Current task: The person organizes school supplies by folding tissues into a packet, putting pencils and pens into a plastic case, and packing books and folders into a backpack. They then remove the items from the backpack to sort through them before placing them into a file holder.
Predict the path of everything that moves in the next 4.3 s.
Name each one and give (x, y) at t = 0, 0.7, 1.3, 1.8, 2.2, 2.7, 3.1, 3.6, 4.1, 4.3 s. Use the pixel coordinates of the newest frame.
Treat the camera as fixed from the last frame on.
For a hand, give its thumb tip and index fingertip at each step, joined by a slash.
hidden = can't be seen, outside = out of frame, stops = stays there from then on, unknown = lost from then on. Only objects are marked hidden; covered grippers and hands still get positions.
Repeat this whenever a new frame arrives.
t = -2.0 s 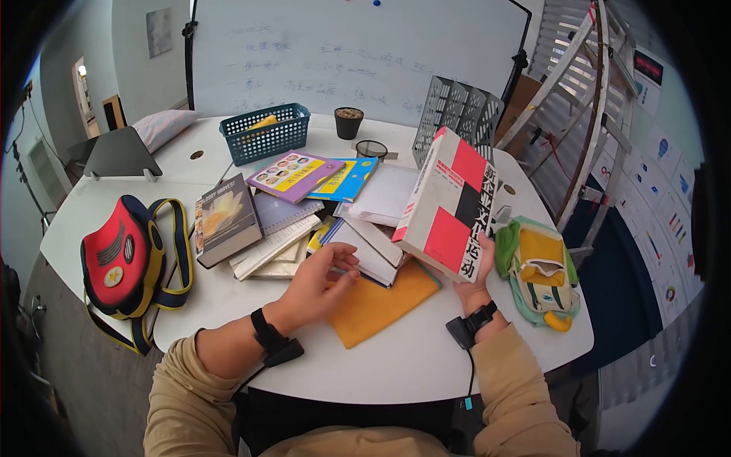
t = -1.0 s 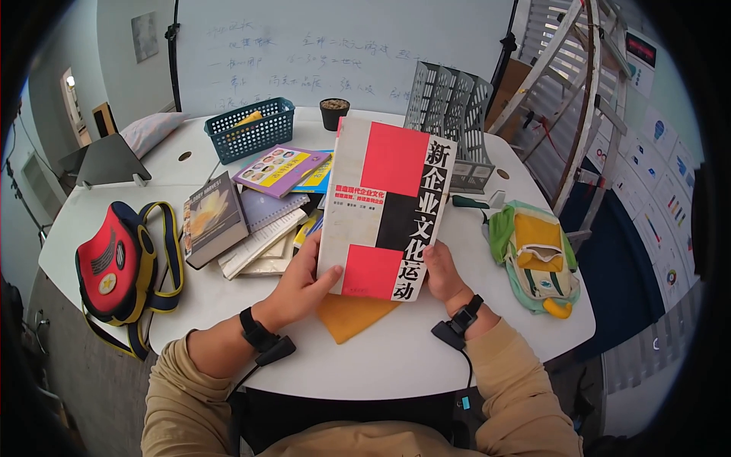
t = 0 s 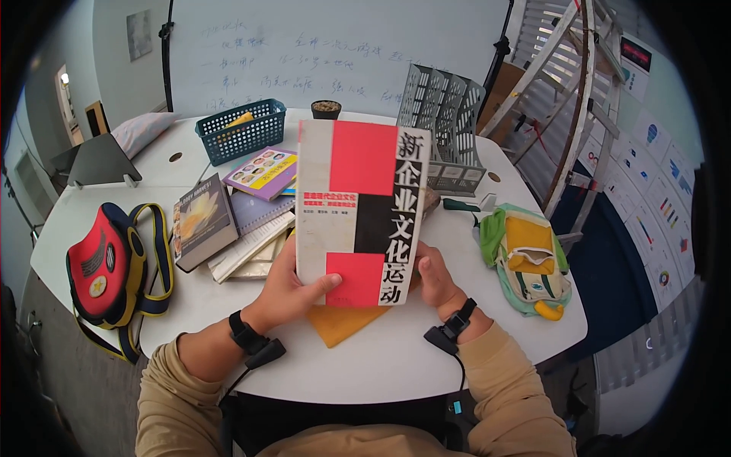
red, white and black book: (360, 214) (343, 204) (355, 210) (350, 209) (298, 179) stops
brown hardcover book: (431, 201) (431, 201) (431, 201) (431, 201) (431, 201) (426, 207) (434, 211) (458, 164) (493, 159) (501, 155)
translucent white document folder: (384, 190) (384, 190) (384, 190) (384, 190) (384, 190) (384, 190) (401, 197) (386, 195) (341, 274) (341, 274)
left hand: (338, 278)/(323, 232) (302, 243)/(311, 223) (293, 241)/(317, 233) (289, 238)/(313, 227) (253, 224)/(274, 212) (256, 224)/(274, 213) (255, 223)/(274, 210) (257, 224)/(278, 211) stops
right hand: (422, 258)/(392, 244) (417, 254)/(398, 265) (403, 259)/(386, 256) (401, 252)/(385, 262) (403, 232)/(398, 253) (403, 232)/(399, 239) (438, 223)/(422, 214) (438, 230)/(462, 207) (456, 216)/(493, 204) (454, 217)/(493, 203)

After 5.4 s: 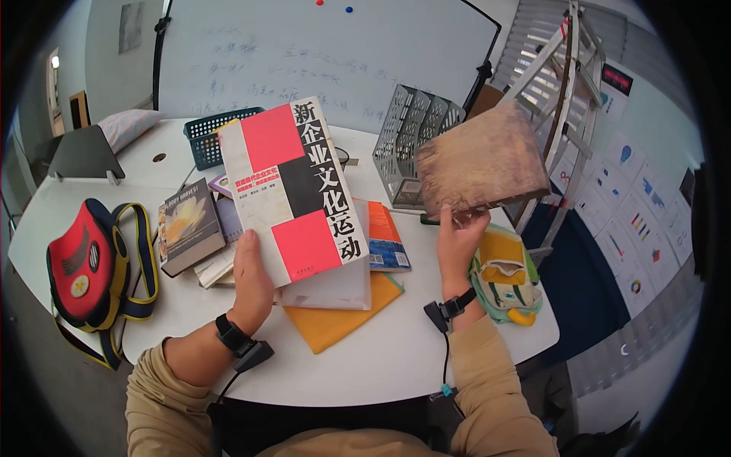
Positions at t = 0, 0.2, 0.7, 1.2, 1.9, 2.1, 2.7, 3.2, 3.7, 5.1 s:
red, white and black book: (291, 190) (291, 189) (291, 192) (292, 192) (292, 192) (291, 191) (292, 192) (259, 176) (325, 163) (346, 156)
brown hardcover book: (482, 162) (479, 133) (429, 120) (416, 136) (412, 141) (412, 141) (413, 136) stops
left hand: (249, 232)/(272, 224) (247, 230)/(274, 226) (249, 232)/(273, 229) (250, 233)/(273, 227) (251, 234)/(276, 232) (250, 232)/(274, 229) (250, 233)/(274, 228) (279, 244)/(256, 221) (301, 258)/(286, 217) (309, 265)/(269, 213)
right hand: (445, 208)/(475, 199) (448, 171)/(472, 167) (414, 156)/(437, 153) (403, 171)/(424, 169) (415, 184)/(424, 183) (406, 175)/(418, 178) (399, 170)/(408, 162) (315, 215)/(325, 175) (302, 235)/(304, 201) (371, 176)/(374, 148)

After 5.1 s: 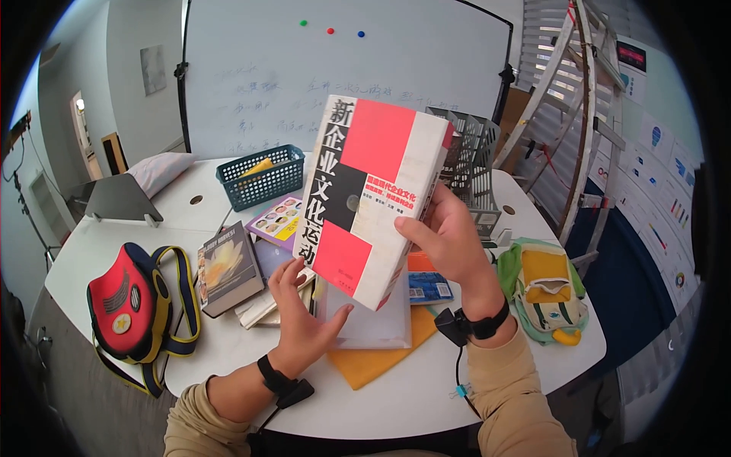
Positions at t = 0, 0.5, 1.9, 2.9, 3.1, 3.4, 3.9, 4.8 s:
red, white and black book: (371, 200) (368, 219) (401, 158) (373, 191) (342, 184) (304, 163) (300, 187) (295, 163)
dark book with lotus cover: (228, 268) (228, 268) (230, 266) (216, 204) (290, 240) (310, 255) (311, 267) (313, 245)
left hand: (346, 307)/(301, 260) (337, 296)/(293, 261) (211, 253)/(187, 249) (184, 225)/(205, 213) (257, 250)/(270, 241) (282, 267)/(270, 239) (317, 295)/(304, 261) (297, 277)/(310, 256)
right hand: (398, 219)/(399, 187) (385, 241)/(390, 204) (449, 169)/(438, 163) (410, 186)/(403, 184) (363, 222)/(362, 212) (333, 266)/(354, 213) (335, 294)/(356, 215) (368, 286)/(389, 235)

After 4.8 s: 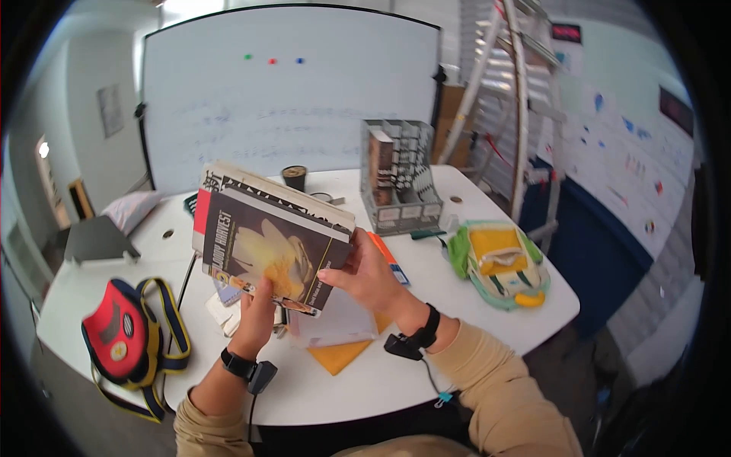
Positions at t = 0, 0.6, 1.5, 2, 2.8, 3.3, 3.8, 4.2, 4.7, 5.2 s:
red, white and black book: (251, 186) (536, 204) (463, 300) stops
dark book with lotus cover: (274, 251) (546, 246) (475, 327) (472, 330) (472, 330) (472, 330) (469, 338) (484, 343) (549, 305) (507, 304)
purple and blue booklets: (258, 239) (258, 239) (258, 239) (258, 239) (263, 232) (224, 190) (300, 213) (361, 245) (414, 273) (433, 264)
left hand: (264, 278)/(273, 261) (335, 305)/(333, 276) (345, 311)/(345, 291) (244, 252)/(249, 257) (247, 235)/(253, 236) (220, 204)/(218, 197) (289, 221)/(291, 199) (361, 262)/(350, 234) (424, 307)/(411, 266) (465, 326)/(457, 292)
right hand: (320, 272)/(332, 231) (583, 270)/(571, 267) (523, 333)/(519, 333) (513, 344)/(531, 326) (510, 343)/(519, 332) (514, 336)/(521, 344) (503, 355)/(522, 346) (521, 353)/(527, 348) (573, 341)/(554, 327) (510, 347)/(527, 314)

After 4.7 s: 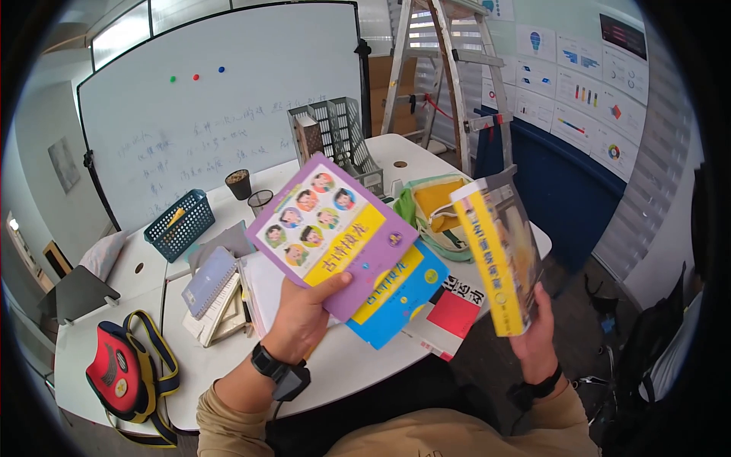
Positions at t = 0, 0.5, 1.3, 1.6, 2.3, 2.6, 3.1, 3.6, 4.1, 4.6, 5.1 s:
red, white and black book: (448, 314) (448, 314) (448, 314) (448, 314) (448, 314) (448, 314) (448, 314) (382, 359) (327, 199) (365, 216) (380, 215)
dark book with lotus cover: (500, 249) (453, 257) (442, 276) (432, 271) (413, 267) (418, 287) (413, 287) (421, 295) (418, 262) (420, 287) (416, 288)
purple and blue booklets: (343, 246) (359, 232) (382, 278) (376, 272) (402, 319) (428, 337) (437, 340) (446, 347) (430, 298) (411, 245) (412, 246)
left hand: (351, 276)/(334, 240) (400, 289)/(384, 255) (414, 321)/(394, 260) (422, 312)/(387, 256) (408, 285)/(413, 281) (427, 320)/(432, 319) (421, 311)/(404, 314) (424, 322)/(403, 306) (400, 304)/(358, 236) (406, 312)/(365, 252) (404, 311)/(370, 253)
right hand: (540, 283)/(516, 270) (465, 302)/(479, 263) (442, 297)/(463, 247) (433, 288)/(452, 247) (471, 268)/(466, 257) (469, 278)/(469, 275) (454, 281)/(468, 293) (460, 298)/(464, 293) (428, 305)/(448, 247) (422, 317)/(430, 271) (451, 287)/(453, 255)

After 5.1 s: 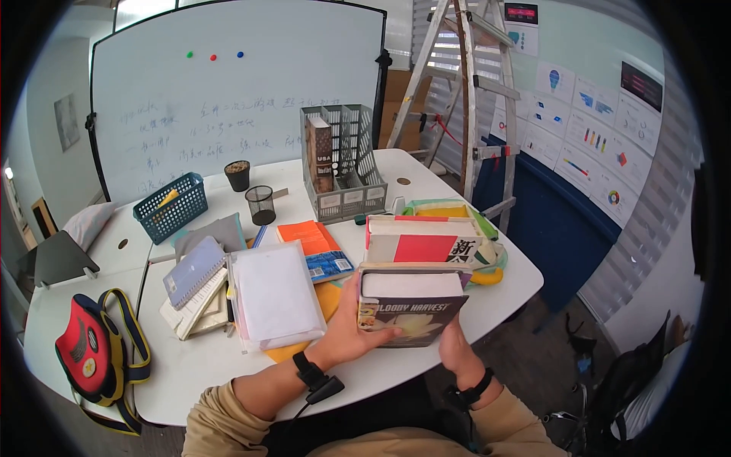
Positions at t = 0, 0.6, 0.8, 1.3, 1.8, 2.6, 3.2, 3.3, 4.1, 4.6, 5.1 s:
red, white and black book: (423, 243) (421, 238) (393, 209) (487, 236) (560, 254) (510, 332) (486, 302) (487, 298) hidden hidden hidden
dark book with lotus cover: (411, 311) (407, 308) (402, 291) (505, 307) (566, 314) (512, 288) (482, 291) hidden hidden hidden hidden
purple and blue booklets: (413, 268) (414, 260) (452, 259) (506, 251) (536, 315) (500, 326) hidden hidden hidden hidden hidden
green and yellow backpack: (459, 219) (459, 219) (459, 219) (459, 219) (463, 237) (452, 255) (460, 254) (455, 254) (444, 255) (446, 253) (449, 252)
left hand: (398, 333)/(370, 269) (398, 329)/(381, 284) (395, 313)/(394, 293) (489, 352)/(481, 307) (452, 271)/(450, 264) (494, 249)/(493, 244) (502, 268)/(503, 260) (497, 269)/(497, 256) (471, 289)/(478, 263) (471, 293)/(477, 262) (463, 287)/(465, 263)
right hand: (446, 314)/(451, 282) (470, 316)/(460, 279) (475, 351)/(469, 296) (524, 342)/(504, 316) (580, 345)/(564, 323) (544, 291)/(518, 300) (496, 258)/(473, 260) (495, 257)/(470, 261) (477, 299)/(488, 287) (497, 303)/(499, 296) (483, 309)/(500, 300)

